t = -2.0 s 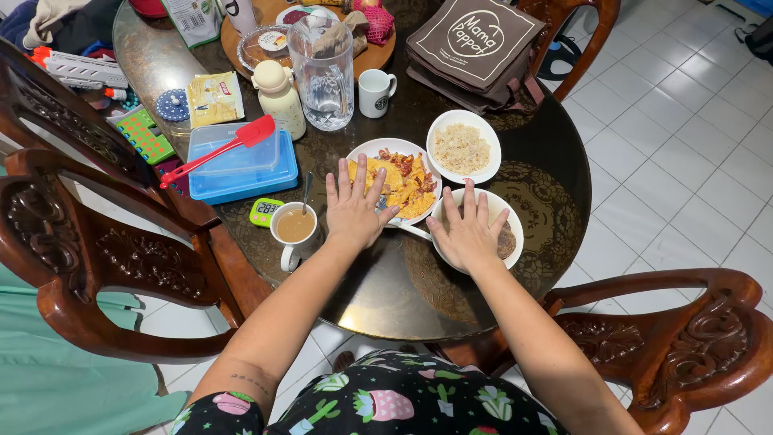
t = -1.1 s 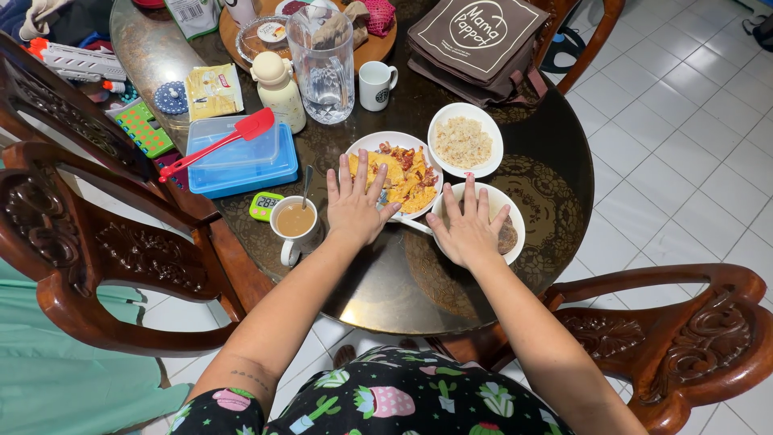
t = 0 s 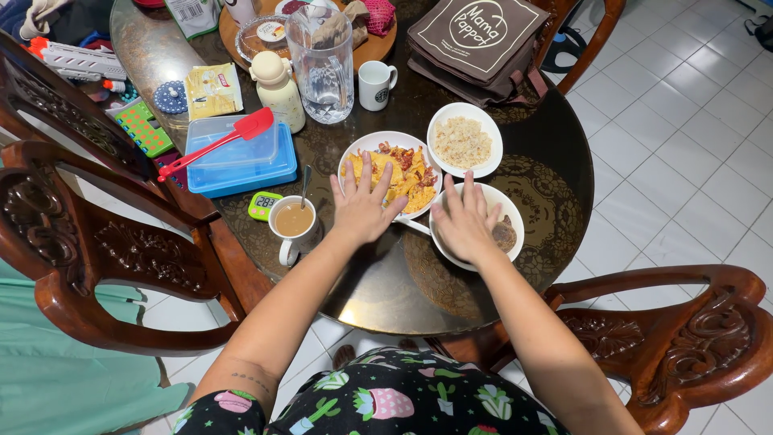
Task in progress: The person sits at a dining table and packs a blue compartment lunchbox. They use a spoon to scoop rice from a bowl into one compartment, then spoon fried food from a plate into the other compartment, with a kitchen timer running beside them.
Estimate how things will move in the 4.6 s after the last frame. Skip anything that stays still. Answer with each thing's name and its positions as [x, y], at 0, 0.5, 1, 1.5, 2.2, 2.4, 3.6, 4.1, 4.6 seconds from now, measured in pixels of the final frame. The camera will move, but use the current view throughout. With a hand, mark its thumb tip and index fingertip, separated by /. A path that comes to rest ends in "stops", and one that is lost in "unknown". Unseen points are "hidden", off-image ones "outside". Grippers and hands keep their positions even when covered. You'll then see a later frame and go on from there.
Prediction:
red silicone spatula: [226, 139] [226, 139] [226, 139] [222, 131] [240, 131] [193, 93] [231, 141] [441, 127] [556, 140]
small clear plastic container: [232, 141] [232, 141] [232, 141] [232, 141] [241, 135] [249, 126] [491, 117] [542, 184] [528, 166]
left hand: [403, 201]/[387, 165] [329, 149]/[373, 141] [395, 189]/[398, 163] [194, 162]/[179, 144] [206, 153]/[191, 136] [165, 131]/[160, 127] [198, 164]/[192, 159] [369, 163]/[374, 143] [518, 199]/[513, 180]
right hand: [433, 203]/[449, 176] [533, 189]/[483, 168] [434, 179]/[429, 176] [346, 163]/[346, 157] [282, 142]/[296, 148] [290, 139]/[296, 143] [519, 147]/[529, 148] [559, 203]/[560, 210] [530, 162]/[521, 160]

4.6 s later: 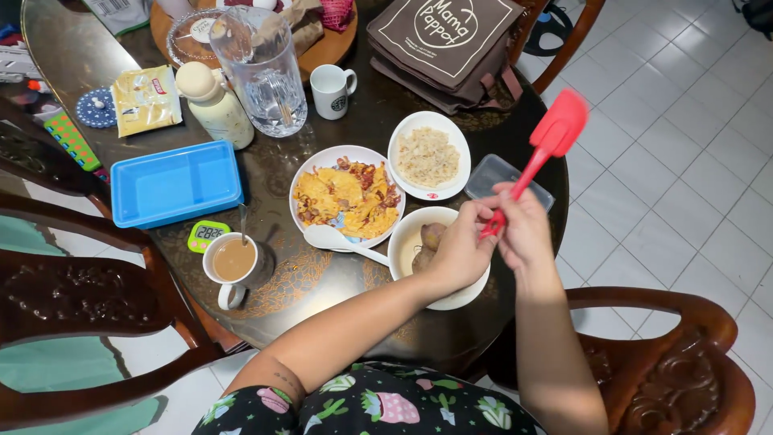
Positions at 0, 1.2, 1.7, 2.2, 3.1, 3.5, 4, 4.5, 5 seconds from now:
red silicone spatula: [537, 161] [506, 180] stops
blue compartment lunchbox: [176, 184] [167, 177] [187, 174] [230, 159] [309, 303] [346, 292] [351, 321] [348, 320] [343, 289]
clear lunchbox lid: [175, 180] [167, 175] [184, 171] [221, 168] [356, 335] [586, 217] [405, 126] [268, 168] [207, 182]
left hand: [493, 235]/[488, 214] [168, 209]/[116, 172] [160, 202]/[126, 195] [38, 155]/[156, 162] [272, 258]/[337, 239] [310, 228]/[363, 228] [312, 287]/[353, 277] [312, 328]/[318, 313] [323, 325]/[321, 328]
right hand: [508, 190]/[498, 186] [273, 182]/[267, 165] [224, 154]/[246, 146] [232, 103]/[242, 44] [438, 229]/[439, 229] [684, 245]/[664, 250] [478, 167]/[474, 153] [336, 180]/[312, 176] [305, 190]/[278, 182]

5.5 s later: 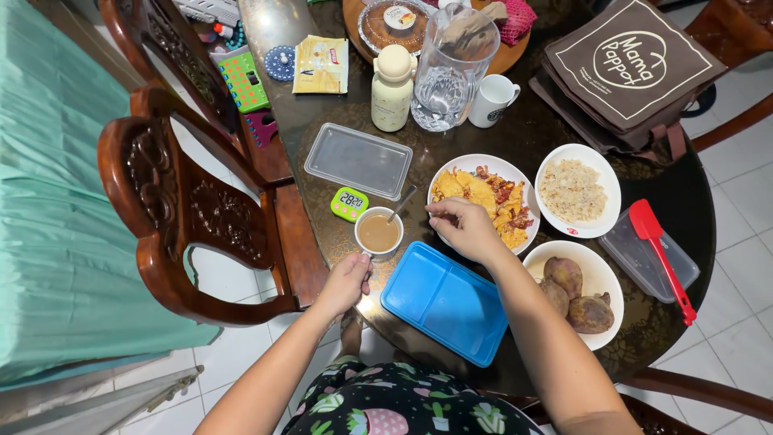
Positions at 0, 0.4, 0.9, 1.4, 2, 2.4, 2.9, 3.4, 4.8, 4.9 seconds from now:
red silicone spatula: [661, 255] [661, 255] [661, 255] [661, 255] [661, 255] [644, 239] [646, 250] stops
blue compartment lunchbox: [446, 303] [446, 303] [432, 283] [435, 276] [433, 265] stops
white mug of coffee with teaspoon: [379, 234] [354, 203] [277, 91] [288, 97] [297, 94] [297, 82] stops
left hand: [367, 255]/[373, 268] [337, 228]/[344, 241] [272, 119]/[282, 131] [280, 118]/[289, 128] [287, 112]/[286, 121] [371, 128]/[358, 115] [410, 249]/[407, 238] outside outside outside
right hand: [434, 222]/[430, 210] [431, 227]/[428, 215] [408, 293]/[411, 281] [426, 285]/[431, 307] [452, 274]/[456, 283] [657, 269]/[669, 264] [470, 221]/[465, 211] outside/[161, 414] outside outside

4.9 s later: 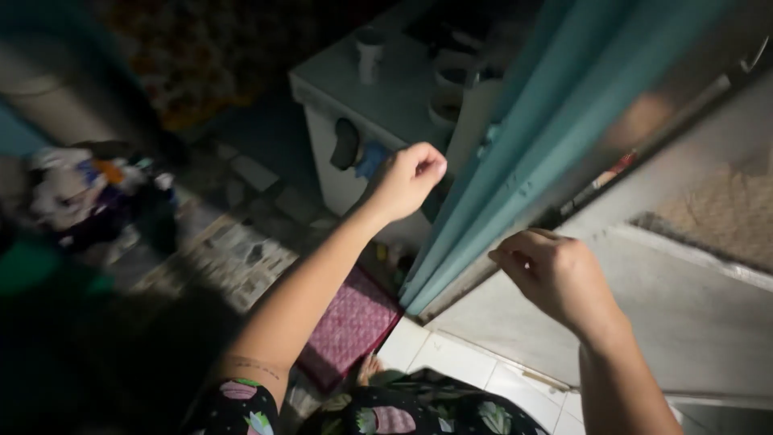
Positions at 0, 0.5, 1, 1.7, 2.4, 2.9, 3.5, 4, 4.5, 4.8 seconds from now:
iridescent metal spoon: hidden [462, 90] [467, 125] [399, 222] outside outside hidden hidden hidden hidden
left hand: [442, 172]/[440, 172] [438, 78]/[464, 93] [473, 114]/[489, 99] [370, 182]/[373, 164] outside outside unknown
right hand: [498, 257]/[505, 253] [443, 176]/[445, 171] [483, 76]/[501, 54] [449, 245]/[450, 250] outside outside unknown

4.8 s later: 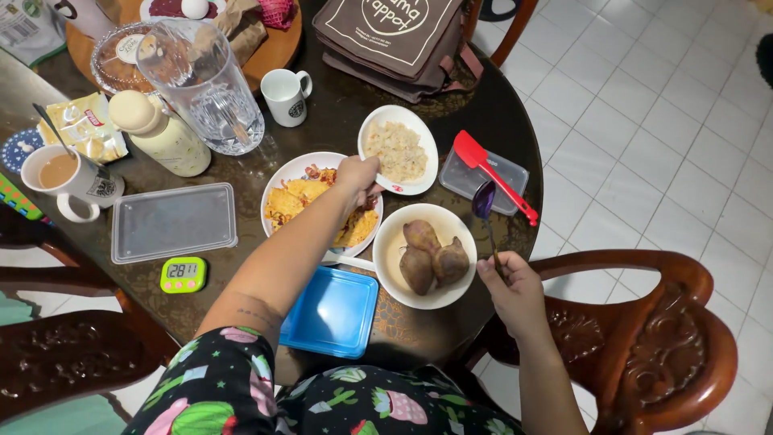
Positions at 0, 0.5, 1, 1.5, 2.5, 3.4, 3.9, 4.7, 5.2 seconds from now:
iridescent metal spoon: [490, 226] [448, 102] [338, 115] [364, 268] [312, 282] [346, 296] [320, 254] [354, 292] [347, 303]
white bowl of rice: [397, 150] [326, 183] [193, 260] [147, 316] [246, 323] [238, 323] [244, 320] [238, 305] [233, 303]
left hand: [379, 160]/[383, 162] [274, 179]/[283, 173] [135, 225]/[204, 201] [155, 328]/[188, 275] [238, 334]/[252, 277] [238, 332]/[247, 275] [235, 327]/[250, 271] [233, 318]/[241, 260] [226, 316]/[237, 266]
right hand: [483, 264]/[485, 267] [424, 158]/[432, 158] [331, 190]/[335, 171] [374, 314]/[393, 310] [367, 276]/[335, 264] [404, 295]/[374, 279] [377, 260]/[351, 244] [412, 307]/[387, 283] [396, 318]/[375, 296]

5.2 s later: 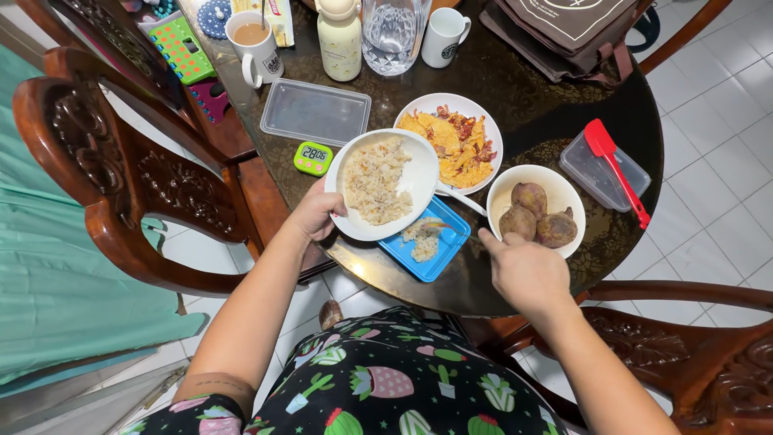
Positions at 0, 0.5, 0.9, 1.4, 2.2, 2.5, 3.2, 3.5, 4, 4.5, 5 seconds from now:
iridescent metal spoon: [454, 231] [423, 217] [449, 231] [440, 238] [431, 211] [452, 200] [442, 250] [439, 246] [441, 235] [421, 196] [433, 218]
white bowl of rice: [382, 184] [412, 190] [404, 186] [384, 173] [408, 182] [412, 185] [404, 185] [391, 175] [383, 173] [407, 182] [411, 189]
left hand: [341, 208]/[359, 171] [369, 212]/[389, 170] [362, 209]/[381, 166] [341, 202]/[358, 157] [364, 205]/[385, 161] [367, 208]/[390, 164] [360, 208]/[380, 163] [348, 205]/[366, 160] [342, 203]/[359, 160] [362, 205]/[382, 166] [368, 210]/[391, 164]
right hand: [499, 256]/[482, 233] [473, 243]/[444, 216] [507, 264]/[474, 234] [489, 273]/[458, 244] [480, 241]/[454, 213] [496, 232]/[472, 207] [490, 274]/[463, 251] [488, 274]/[460, 249] [481, 265]/[458, 242] [472, 237]/[447, 205] [480, 252]/[452, 222]

